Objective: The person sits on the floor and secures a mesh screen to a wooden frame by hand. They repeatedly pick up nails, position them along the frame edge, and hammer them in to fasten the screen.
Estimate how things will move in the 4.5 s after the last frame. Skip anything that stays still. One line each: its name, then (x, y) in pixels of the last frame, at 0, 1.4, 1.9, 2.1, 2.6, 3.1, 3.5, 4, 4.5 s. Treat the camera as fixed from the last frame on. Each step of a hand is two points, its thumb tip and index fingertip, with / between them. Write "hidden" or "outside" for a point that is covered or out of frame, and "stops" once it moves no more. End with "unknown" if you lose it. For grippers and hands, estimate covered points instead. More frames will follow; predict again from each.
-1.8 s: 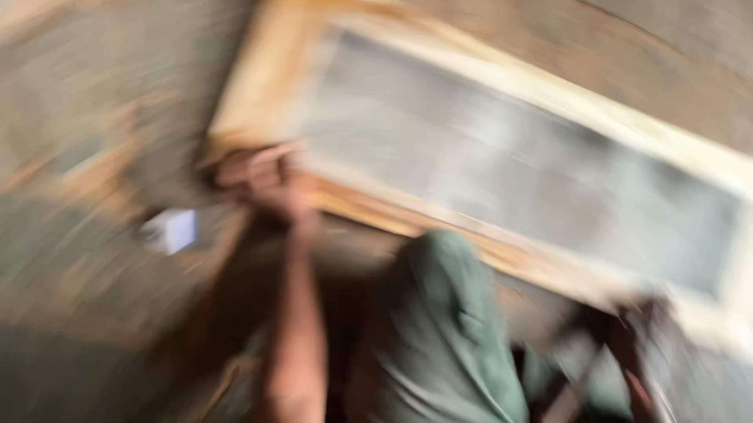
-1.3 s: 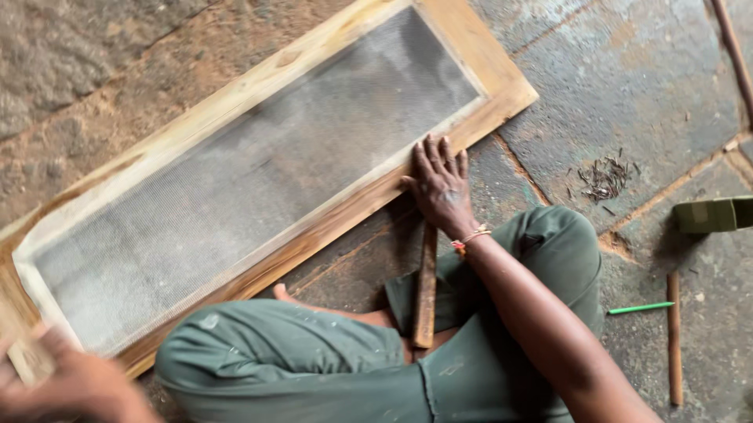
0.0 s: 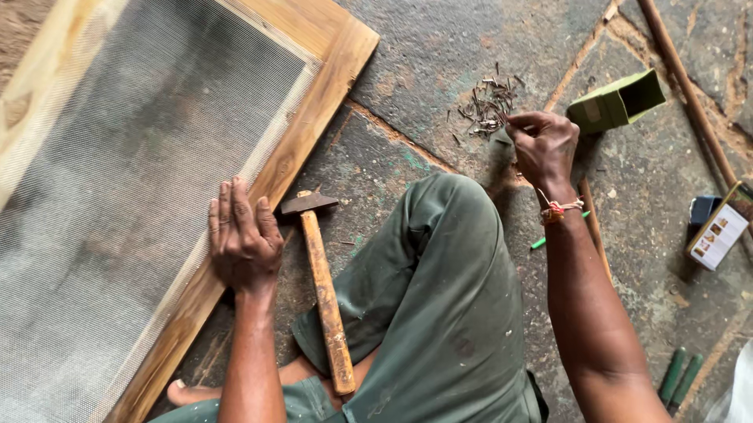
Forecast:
wooden-handled hammer: (324, 288) (324, 288) (324, 288) (324, 288) (324, 288) (324, 288) (324, 288) (324, 288) (358, 275)
small dark nail: (505, 120) hidden (320, 198) (310, 195) (279, 177) (253, 161) stops
left hand: (258, 199)/(235, 179) (262, 200)/(241, 182) (315, 206)/(311, 197) (300, 202)/(303, 198) (205, 195)/(201, 196) (249, 165)/(247, 160) (250, 170)/(249, 161) (258, 170)/(256, 163) (259, 171)/(258, 164)
right hand: (512, 121)/(508, 116) (507, 116)/(510, 116) (328, 183)/(324, 188) (316, 187)/(312, 194) (287, 188)/(263, 147) (283, 196)/(261, 149) (284, 195)/(260, 150) (292, 205)/(280, 157) (333, 269)/(347, 247)

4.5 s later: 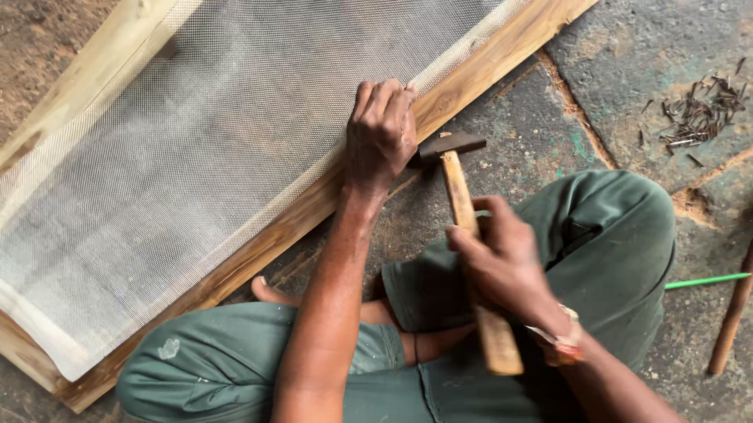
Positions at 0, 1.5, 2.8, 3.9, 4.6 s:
wooden-handled hammer: (473, 247) (466, 181) (462, 180) (468, 177) (455, 180)
left hand: (407, 100)/(411, 91) (399, 98)/(402, 94) (393, 106)/(402, 97) (400, 99)/(398, 79) (398, 107)/(370, 76)
right hand: (449, 230)/(466, 213) (455, 194)/(460, 151) (450, 194)/(460, 151) (453, 195)/(471, 147) (444, 194)/(456, 157)

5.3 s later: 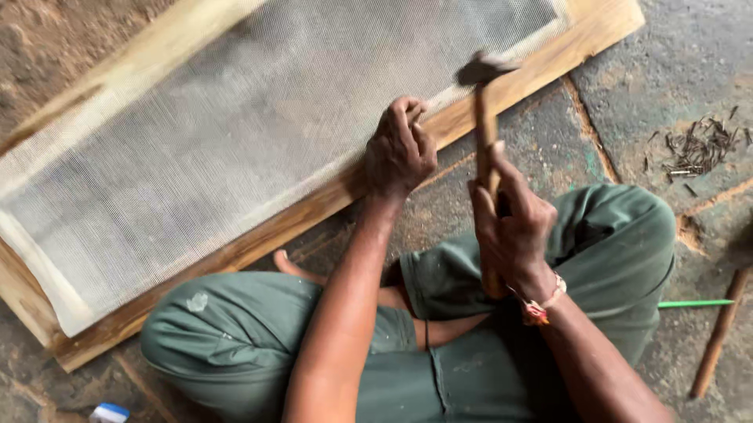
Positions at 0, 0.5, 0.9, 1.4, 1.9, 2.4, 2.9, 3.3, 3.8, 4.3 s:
wooden frame with mesh screen: (271, 123) (271, 123) (271, 123) (271, 123) (233, 129) (242, 66) (275, 58) (276, 92) stops
wooden-handled hammer: (488, 174) (498, 177) (491, 184) (486, 187) (497, 259) (469, 262) stops
small dark nail: hidden hidden hidden hidden hidden hidden hidden hidden (705, 157) (673, 200)
left hand: (414, 124)/(413, 101) (407, 126)/(400, 94) (406, 120)/(394, 89) (405, 119)/(396, 91) (429, 159)/(414, 126) (405, 119)/(404, 97) (389, 148)/(380, 123) (379, 163)/(367, 141) (378, 159)/(367, 140) (427, 183)/(425, 161)
right hand: (472, 187)/(490, 151) (482, 185)/(497, 143) (481, 190)/(493, 147) (477, 193)/(477, 165) (484, 242)/(491, 209) (723, 179)/(720, 175) (691, 153)/(695, 155) (709, 159)/(708, 155) (701, 148)/(707, 157) (696, 182)/(697, 174)

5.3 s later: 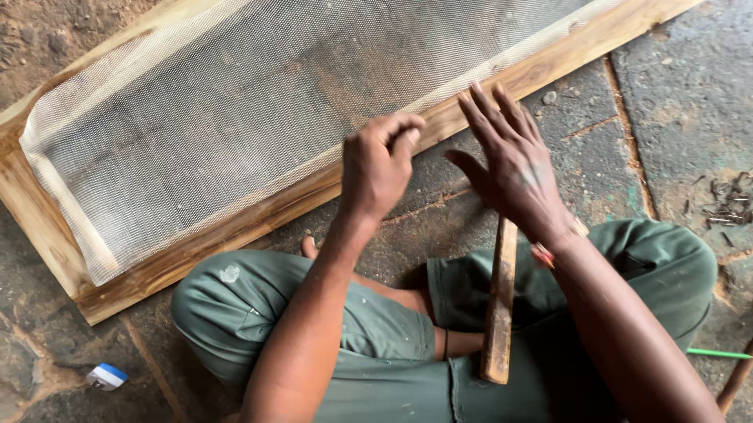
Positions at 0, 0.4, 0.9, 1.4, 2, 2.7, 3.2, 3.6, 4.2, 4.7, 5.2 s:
wooden-handled hammer: (504, 273) (504, 273) (504, 273) (504, 273) (504, 273) (504, 273) (504, 273) (527, 274) (474, 191) (483, 176) (489, 173)
small dark nail: (421, 129) (424, 90) (424, 98) (426, 100) (427, 101) (426, 100) (423, 103) (422, 104) (418, 107) stops
left hand: (416, 136)/(423, 131) (417, 90)/(416, 89) (421, 98)/(416, 99) (422, 103)/(418, 102) (421, 103)/(415, 105) (422, 103)/(414, 105) (416, 105)/(412, 110) (416, 104)/(413, 109) (416, 108)/(412, 110) (401, 112)/(405, 98) (393, 114)/(399, 88)
right hand: (447, 159)/(466, 100) (422, 165)/(440, 98) (422, 167)/(435, 98) (419, 168)/(434, 98) (418, 170)/(435, 99) (418, 168)/(436, 99) (459, 190)/(497, 133) (498, 242)/(526, 198) (461, 207)/(480, 156) (471, 196)/(487, 149) (472, 191)/(485, 149)

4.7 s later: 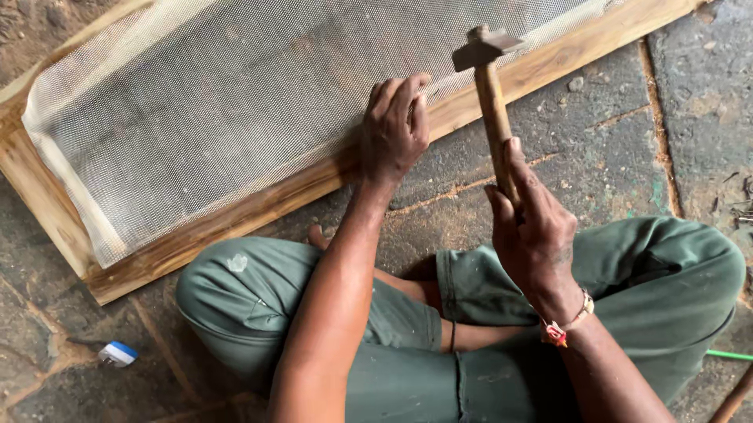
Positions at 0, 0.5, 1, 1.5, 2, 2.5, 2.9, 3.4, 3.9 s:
wooden-handled hammer: (504, 170) (509, 167) (508, 172) (501, 178) (498, 184) (499, 285) (472, 285) stops
left hand: (416, 97)/(421, 81) (408, 99)/(416, 71) (408, 100)/(415, 71) (397, 109)/(397, 66) (396, 109)/(394, 70) (386, 100)/(389, 65) (379, 99)/(377, 75) (366, 107)/(368, 80) (367, 107)/(367, 76)
right hand: (489, 191)/(509, 141) (489, 185)/(506, 140) (489, 184)/(506, 138) (486, 191)/(499, 143) (487, 198)/(483, 152) (495, 283)/(495, 253) outside (714, 231)/(722, 236) (721, 232)/(724, 228)

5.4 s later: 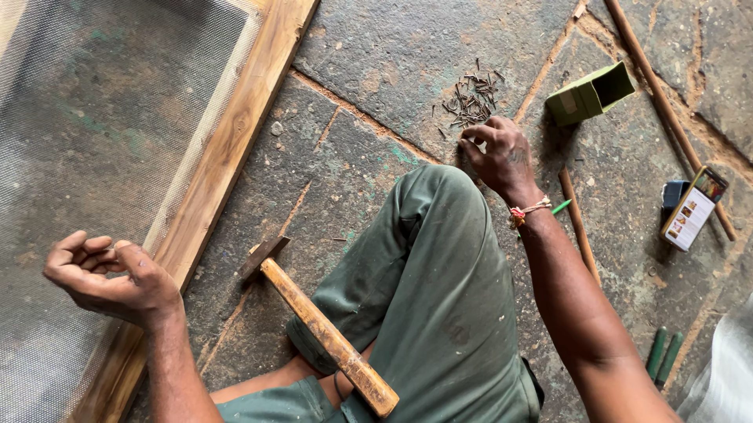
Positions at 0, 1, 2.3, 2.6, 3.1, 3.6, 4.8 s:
small dark nail: (462, 140) (455, 162) (141, 277) (150, 272) (146, 274) (139, 275) (148, 274)
left hand: (124, 264)/(93, 245) (177, 224)/(153, 213) (137, 281)/(135, 282) (147, 274)/(145, 278) (143, 277)/(145, 282) (136, 280)/(136, 282) (143, 277)/(147, 282)
right hand: (462, 143)/(466, 138) (460, 131)/(453, 135) (299, 324)/(296, 268) (300, 323)/(298, 266) (267, 323)/(247, 263) (191, 327)/(138, 273) (195, 326)/(132, 277)

